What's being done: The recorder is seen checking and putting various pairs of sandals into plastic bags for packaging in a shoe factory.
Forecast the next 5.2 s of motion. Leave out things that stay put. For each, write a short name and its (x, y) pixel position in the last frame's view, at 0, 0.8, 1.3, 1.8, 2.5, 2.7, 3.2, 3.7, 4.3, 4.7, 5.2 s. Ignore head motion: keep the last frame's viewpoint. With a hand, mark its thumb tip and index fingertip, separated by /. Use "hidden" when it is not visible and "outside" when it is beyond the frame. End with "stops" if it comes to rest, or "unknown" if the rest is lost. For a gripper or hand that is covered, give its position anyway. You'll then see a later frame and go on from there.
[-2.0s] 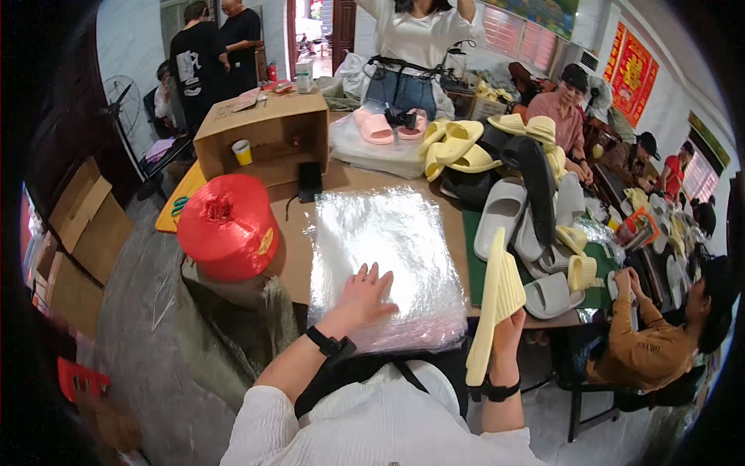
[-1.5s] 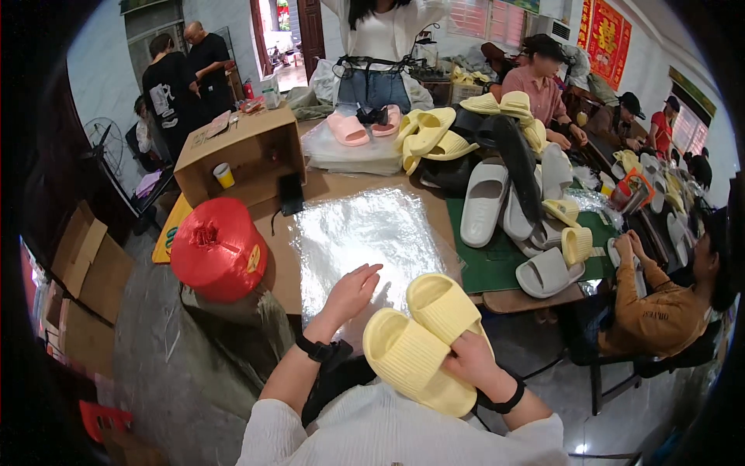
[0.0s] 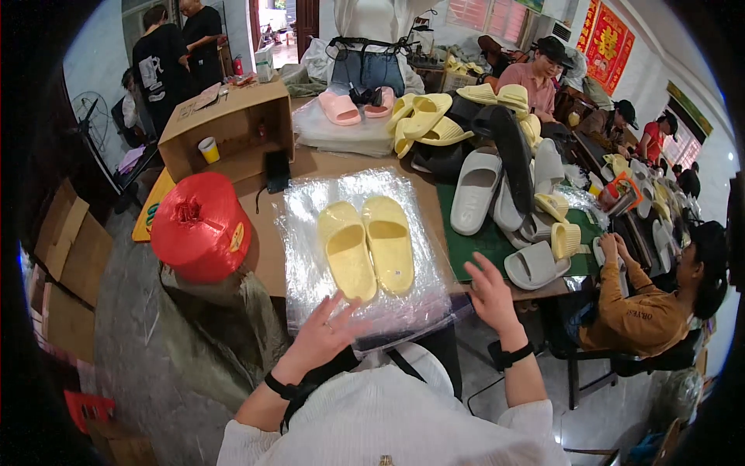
pair of yellow sandals: (368, 247) (368, 247) (368, 247) (366, 248) (286, 307) (212, 351) (216, 328) hidden hidden hidden hidden
pair of yellow sandals: (561, 228) (561, 228) (561, 228) (561, 228) (561, 228) (561, 228) (561, 228) (561, 228) (555, 229) (575, 207) (487, 191)
clear plastic bag: (363, 256) (356, 246) (358, 243) (366, 246) (301, 305) (218, 355) (220, 330) hidden hidden hidden hidden
left hand: (345, 333)/(361, 316) (320, 285)/(316, 298) (330, 283)/(320, 280) (346, 291)/(352, 268) (288, 357)/(287, 331) (200, 386)/(209, 376) (217, 330)/(221, 326) (213, 311)/(205, 303) (362, 309)/(362, 274) (367, 310)/(365, 277) (370, 309)/(367, 276)
right hand: (474, 286)/(469, 271) (436, 274)/(437, 263) (389, 291)/(389, 279) (409, 288)/(452, 253) (368, 354)/(362, 319) (390, 320)/(388, 300) (418, 312)/(417, 310) (466, 284)/(470, 280) (559, 232)/(579, 231) (602, 209)/(605, 203) (513, 170)/(517, 149)

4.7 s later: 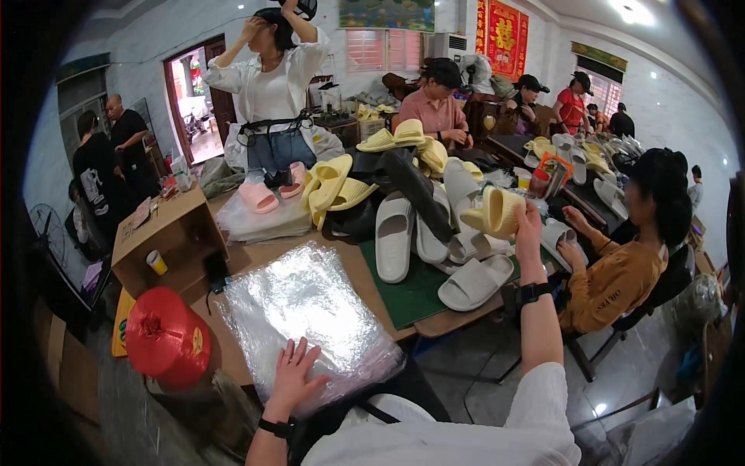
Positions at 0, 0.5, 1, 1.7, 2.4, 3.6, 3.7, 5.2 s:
pair of yellow sandals: (494, 214) (383, 244) (327, 317) (318, 324) (426, 324) (313, 306) (314, 302) (308, 316)
left hand: (328, 378)/(317, 350) (331, 377)/(319, 348) (332, 376)/(319, 351) (332, 382)/(320, 351) (330, 356)/(318, 327) (330, 377)/(340, 357) (327, 379)/(338, 360) (282, 380)/(283, 375)
right hand: (520, 204)/(522, 196) (397, 217)/(401, 193) (294, 329)/(309, 297) (316, 326)/(326, 314) (431, 319)/(421, 315) (310, 311)/(321, 311) (310, 306)/(321, 306) (393, 327)/(389, 331)

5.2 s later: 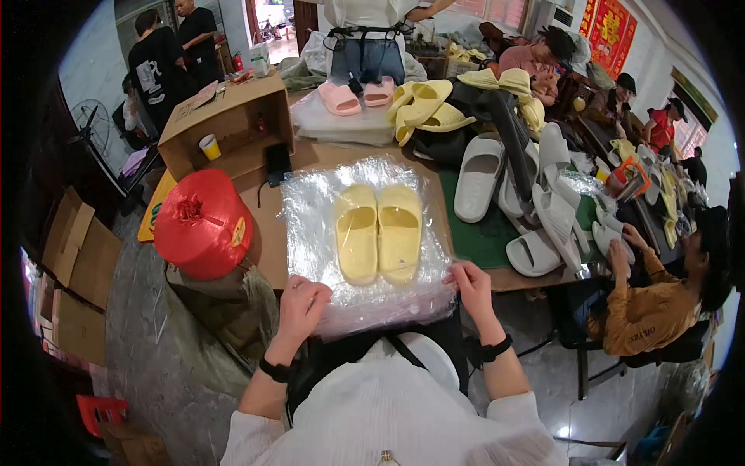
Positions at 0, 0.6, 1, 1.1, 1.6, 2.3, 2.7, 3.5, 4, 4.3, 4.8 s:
pair of yellow sandals: (378, 234) (378, 234) (378, 234) (378, 234) (379, 229) (396, 227) (332, 267) (247, 373) (217, 315) (259, 334) (222, 362)
clear plastic bag: (368, 242) (371, 229) (369, 226) (371, 224) (371, 225) (403, 226) (342, 265) (248, 373) (221, 315) (260, 335) (225, 362)
left hand: (325, 292)/(327, 287) (333, 258)/(324, 240) (368, 276)/(357, 247) (370, 275)/(353, 244) (361, 263)/(336, 247) (369, 292)/(371, 264) (326, 320)/(327, 299) (240, 382)/(243, 378) (232, 310)/(234, 307) (295, 357)/(294, 352) (229, 356)/(233, 355)
right hand: (455, 268)/(449, 271) (378, 284)/(372, 259) (408, 270)/(416, 244) (411, 269)/(420, 244) (409, 270)/(419, 245) (418, 278)/(436, 258) (374, 328)/(378, 292) (392, 288)/(400, 262) stops

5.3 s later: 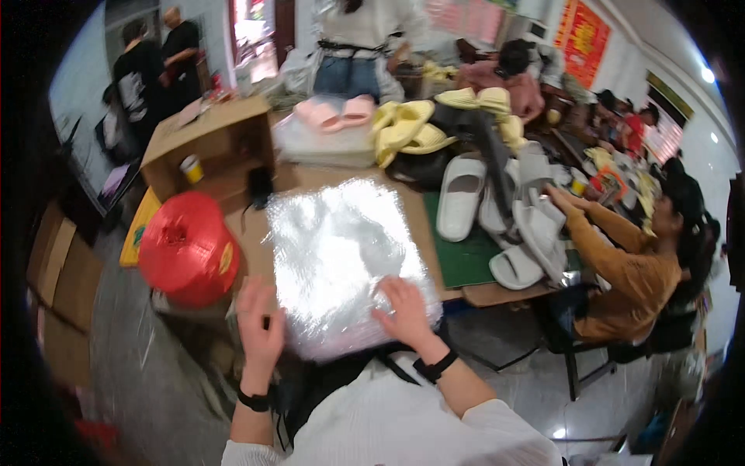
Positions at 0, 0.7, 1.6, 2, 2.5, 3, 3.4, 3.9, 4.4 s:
pair of grey sandals: (540, 236) (542, 232) (399, 240) (395, 271) (395, 272) (460, 276) (449, 302) (411, 326) (418, 333)
left hand: (281, 312)/(271, 291) (361, 305)/(358, 280) (366, 305)/(361, 280) (365, 307)/(357, 284) (366, 307)/(358, 285) (370, 331)/(370, 290) (374, 315)/(374, 287) (361, 286)/(367, 277) (385, 302)/(393, 281)
right hand: (375, 311)/(382, 285) (552, 241)/(564, 242) (379, 240)/(384, 235) (364, 289)/(372, 279) (394, 272)/(405, 263) (469, 290)/(469, 290) (456, 303)/(457, 296) (430, 334)/(431, 320) (413, 339)/(422, 338)

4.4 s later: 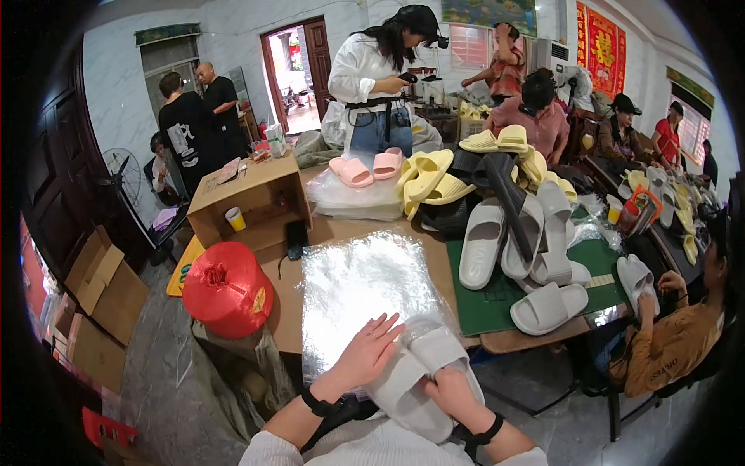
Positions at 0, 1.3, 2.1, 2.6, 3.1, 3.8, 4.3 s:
pair of grey sandals: (421, 376) (363, 305) (363, 305) (363, 305) (363, 305) (363, 305) (370, 297)
clear plastic bag: (372, 315) (374, 310) (376, 316) (375, 298) (375, 293) (377, 290) (388, 290)
left hand: (393, 346)/(403, 327) (327, 373)/(331, 343) (319, 380)/(325, 375) (330, 337)/(326, 343) (339, 336)/(331, 337) (358, 326)/(343, 316) (362, 332)/(367, 324)
right hand: (423, 382)/(434, 381) (389, 358)/(393, 339) (442, 359)/(444, 356) (438, 320)/(442, 316) (401, 329)/(405, 323) (403, 327)/(407, 324) (409, 328)/(430, 305)

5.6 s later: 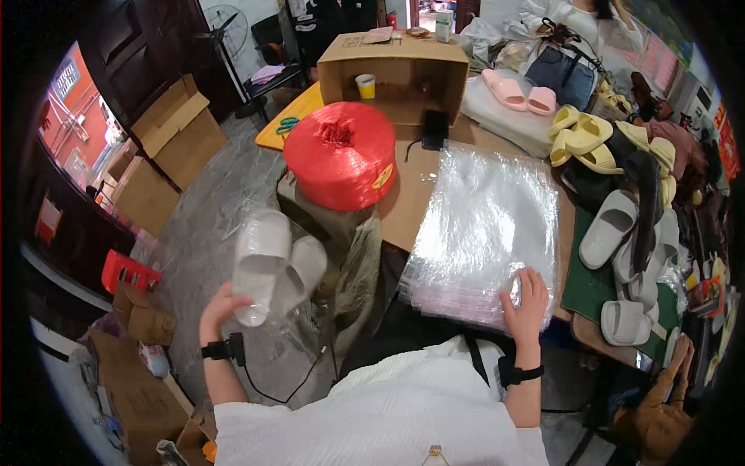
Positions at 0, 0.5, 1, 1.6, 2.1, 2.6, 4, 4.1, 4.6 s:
pair of grey sandals: (276, 268) (351, 279) (292, 254) hidden hidden hidden hidden hidden hidden
clear plastic bag: (276, 270) (353, 279) (294, 255) hidden hidden hidden hidden hidden hidden
green woven sack: (332, 274) (332, 274) (332, 274) (322, 261) (328, 267) (323, 295) (332, 290) (337, 277) (327, 247)
left hand: (251, 298)/(255, 283) (344, 276)/(352, 275) (285, 257)/(294, 257) (382, 310)/(387, 309) (394, 296)/(397, 300) (385, 315)/(387, 319) (313, 352)/(301, 349) (317, 339)/(304, 337) (474, 273)/(484, 244)

